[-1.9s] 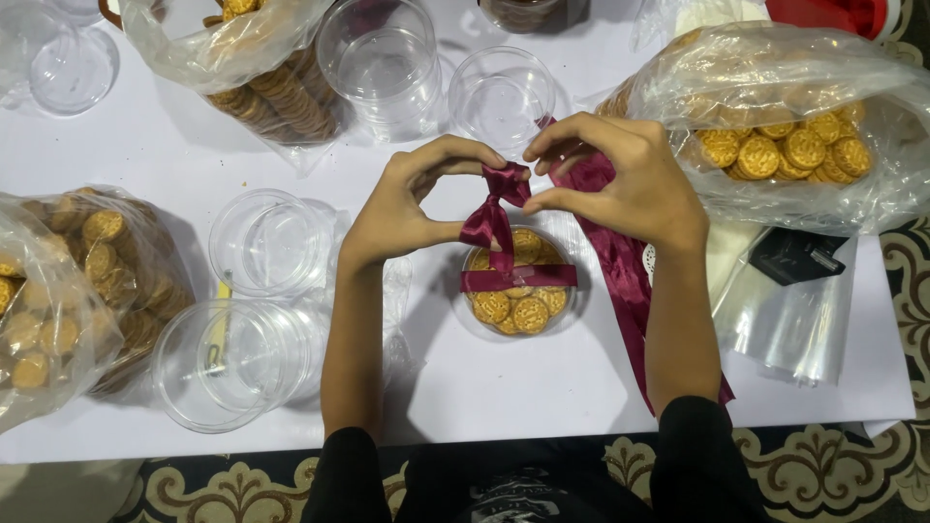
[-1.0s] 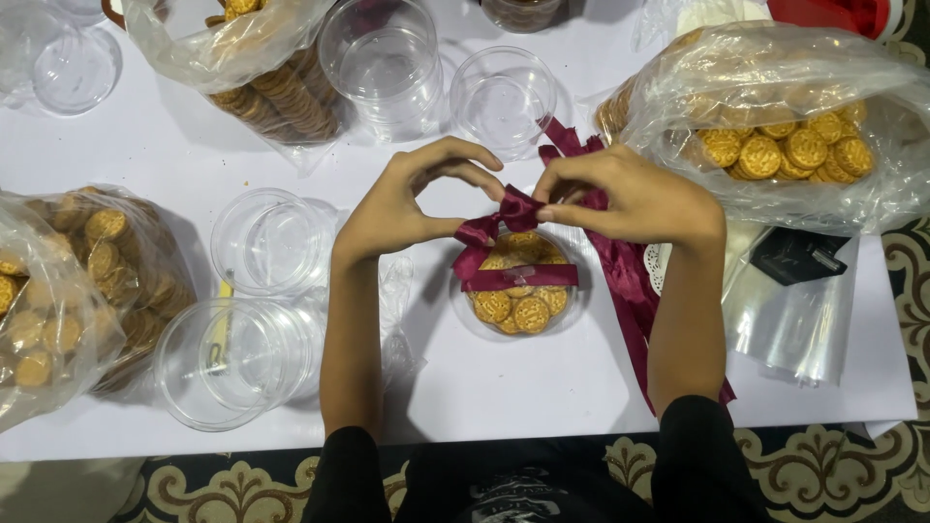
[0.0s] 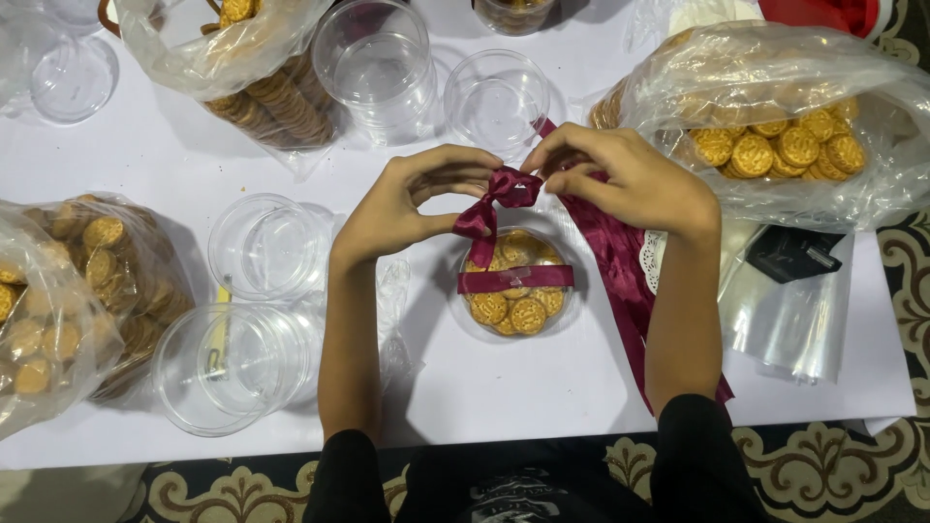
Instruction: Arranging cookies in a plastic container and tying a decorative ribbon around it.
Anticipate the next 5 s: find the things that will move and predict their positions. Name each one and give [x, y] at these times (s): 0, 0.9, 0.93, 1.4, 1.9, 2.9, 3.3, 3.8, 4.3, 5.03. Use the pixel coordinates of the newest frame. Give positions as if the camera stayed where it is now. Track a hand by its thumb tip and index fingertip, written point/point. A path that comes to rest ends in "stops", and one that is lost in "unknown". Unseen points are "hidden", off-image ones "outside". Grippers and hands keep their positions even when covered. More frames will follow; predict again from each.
maroon satin ribbon bow: [496, 200] [498, 197] [496, 195] [500, 210] [508, 199] [508, 192] [507, 189] [500, 159] [502, 165] [503, 190]
left hand: [477, 224]/[494, 160] [486, 226]/[500, 151] [485, 223]/[498, 149] [481, 223]/[516, 184] [480, 199]/[483, 161] [482, 201]/[484, 190] [488, 201]/[493, 174] [490, 173]/[489, 150] [485, 177]/[483, 160] [498, 201]/[495, 184]
right hand: [550, 182]/[534, 162] [543, 193]/[539, 173] [547, 202]/[542, 183] [530, 225]/[513, 154] [510, 218]/[496, 162] [513, 200]/[513, 176] [510, 202]/[510, 175] [510, 195]/[512, 121] [556, 191]/[535, 167] [519, 203]/[518, 172]

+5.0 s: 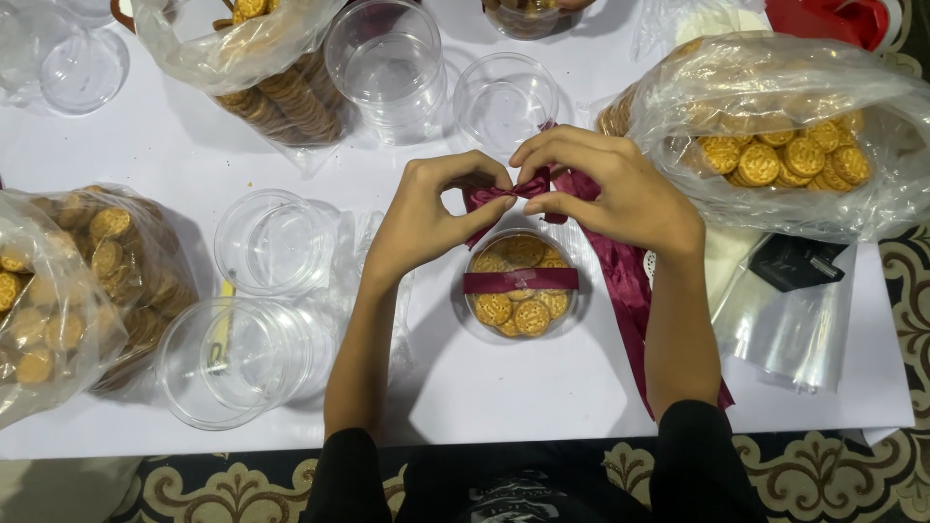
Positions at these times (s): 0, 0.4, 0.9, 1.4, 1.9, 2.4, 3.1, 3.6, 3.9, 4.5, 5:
maroon satin ribbon bow: [514, 192] [515, 191] [531, 230] [533, 266] [528, 289] [519, 287] [534, 286] [547, 282] [556, 283] stops
left hand: [509, 203]/[506, 185] [508, 204]/[503, 189] [538, 242]/[534, 221] [525, 259]/[532, 247] [520, 290]/[527, 268] [490, 292]/[490, 276] [516, 290]/[520, 275] [533, 285]/[535, 274] stops
right hand: [530, 205]/[530, 174] [538, 212]/[535, 142] [554, 241]/[541, 186] [549, 271]/[534, 231] [537, 291]/[521, 247] [535, 290]/[516, 246] [554, 282]/[550, 244] [876, 255]/[877, 253] [858, 248]/[844, 255] [881, 261]/[859, 264] [824, 281]/[818, 282]

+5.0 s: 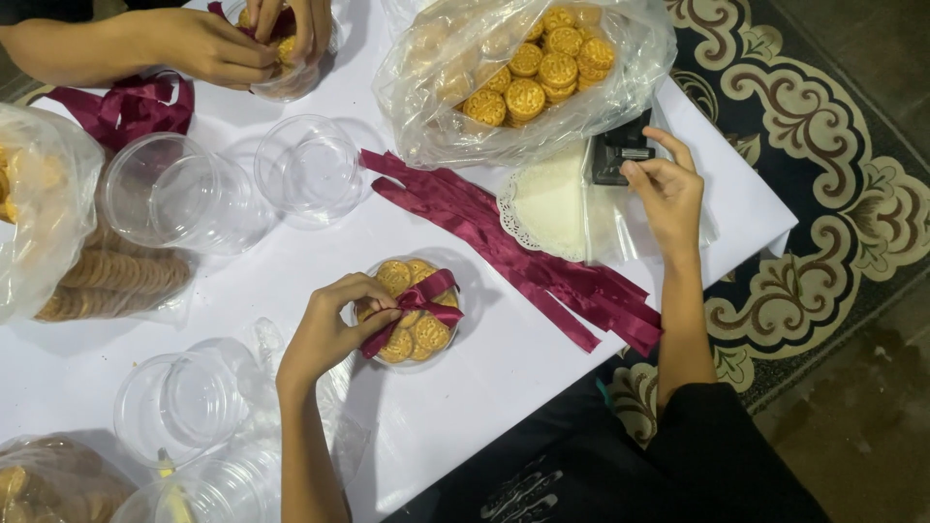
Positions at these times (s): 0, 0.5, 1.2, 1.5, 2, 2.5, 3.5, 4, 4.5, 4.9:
maroon satin ribbon bow: [411, 301] [408, 300] [366, 333] [375, 328] [371, 331] [374, 330] stops
left hand: [396, 316]/[392, 304] [394, 315]/[389, 304] [367, 328]/[365, 307] [375, 330]/[371, 308] [364, 331]/[361, 316] [365, 333]/[364, 315] stops
right hand: [628, 167]/[626, 169] [641, 173]/[642, 174] [350, 336]/[329, 317] [358, 320]/[328, 294] [367, 331]/[362, 323] [376, 333]/[366, 317] [376, 329]/[359, 302] [375, 324]/[371, 314] [380, 330]/[372, 316] [381, 329]/[372, 313]

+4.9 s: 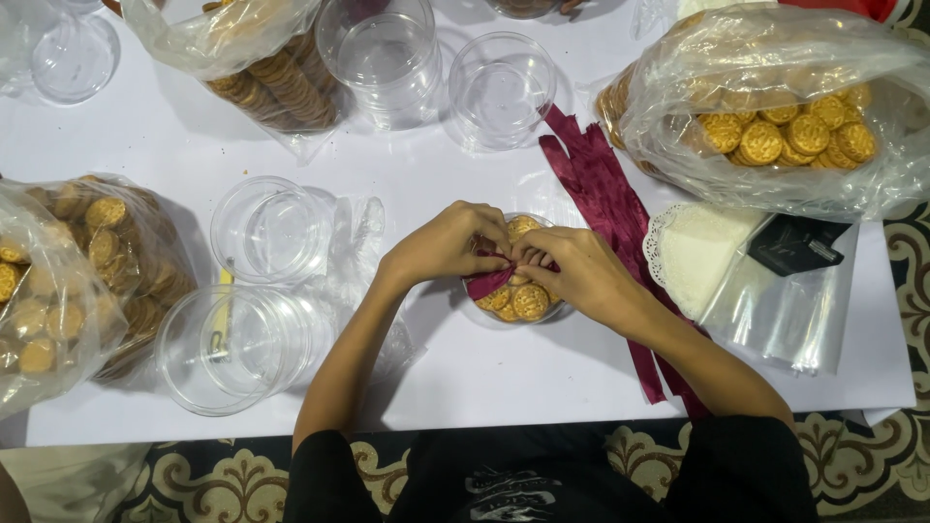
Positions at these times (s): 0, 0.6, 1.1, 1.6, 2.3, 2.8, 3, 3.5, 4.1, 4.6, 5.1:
maroon satin ribbon bow: [510, 269] [510, 268] [508, 269] [508, 268] [507, 268] [510, 267] [507, 267] [519, 263] [537, 213] [523, 177] [542, 168]
round clear cookie container with ribbon band: [519, 270] [519, 270] [519, 270] [519, 270] [519, 270] [519, 270] [519, 270] [519, 269] [537, 217] [523, 184] [544, 175]
left hand: [499, 266]/[509, 254] [499, 267]/[513, 256] [499, 265]/[505, 255] [499, 268]/[493, 255] [499, 267]/[492, 255] [498, 281]/[500, 246] [461, 314]/[500, 214] [454, 317]/[504, 211] [487, 257]/[502, 171] [475, 224]/[478, 147] [505, 223]/[498, 140]
right hand: [518, 274]/[517, 255] [520, 270]/[533, 242] [520, 274]/[517, 257] [532, 276]/[515, 249] [506, 301]/[517, 246] [526, 272]/[514, 244] [519, 281]/[514, 256] [583, 342]/[531, 202] [567, 275]/[588, 151] [550, 237]/[571, 120] [571, 229]/[602, 118]

